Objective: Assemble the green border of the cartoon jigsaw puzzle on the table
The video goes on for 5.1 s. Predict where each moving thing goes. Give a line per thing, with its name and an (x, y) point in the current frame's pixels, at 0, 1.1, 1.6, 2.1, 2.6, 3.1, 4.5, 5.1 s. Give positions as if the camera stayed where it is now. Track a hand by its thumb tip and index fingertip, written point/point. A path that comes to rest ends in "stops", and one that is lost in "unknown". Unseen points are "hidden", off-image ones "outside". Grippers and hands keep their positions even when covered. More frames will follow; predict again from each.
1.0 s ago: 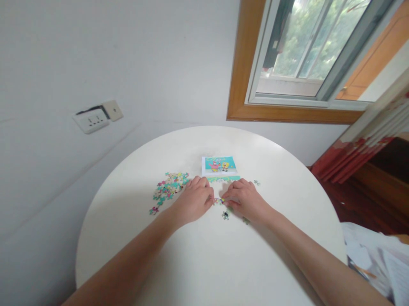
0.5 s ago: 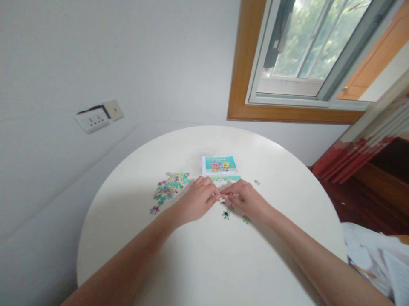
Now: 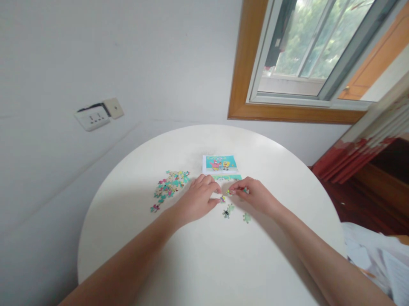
right hand: (235, 191)/(228, 194) (229, 194)/(224, 195) (230, 197)/(227, 194) (231, 199)/(228, 197) (237, 192)/(229, 194) (235, 189)/(227, 191) (229, 200)/(231, 196) (232, 200)/(229, 198)

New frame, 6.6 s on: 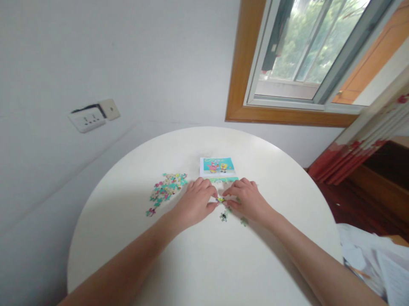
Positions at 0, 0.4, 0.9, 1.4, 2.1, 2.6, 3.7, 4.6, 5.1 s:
right hand: (226, 203)/(224, 198) (226, 204)/(224, 200) (226, 204)/(223, 201) (226, 204)/(224, 200) (228, 203)/(224, 201) (227, 203)/(225, 200) (232, 196)/(224, 197) (231, 195)/(220, 195) (228, 195)/(225, 197)

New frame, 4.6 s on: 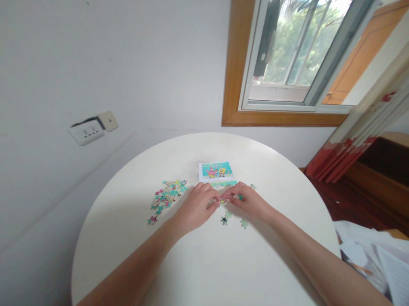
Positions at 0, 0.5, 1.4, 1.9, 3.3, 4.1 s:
yellow puzzle piece: (223, 201) (222, 201) (224, 199) (220, 195) (226, 194) (249, 178)
pink and yellow puzzle piece: (218, 204) (218, 204) (219, 204) (219, 203) (221, 195) hidden
left hand: (218, 202)/(219, 203) (216, 200)/(218, 201) (216, 203)/(218, 200) (217, 196)/(217, 198) (221, 194)/(224, 198) (203, 182)/(208, 181)
right hand: (230, 198)/(220, 199) (228, 199)/(225, 201) (229, 195)/(227, 200) (227, 196)/(222, 200) (230, 198)/(225, 196) (251, 178)/(248, 178)

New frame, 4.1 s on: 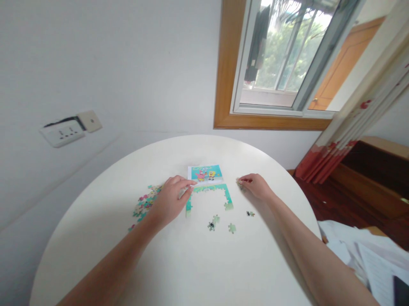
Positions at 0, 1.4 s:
left hand: (191, 187)/(196, 185) (206, 226)/(210, 223)
right hand: (241, 182)/(239, 181) (224, 224)/(220, 221)

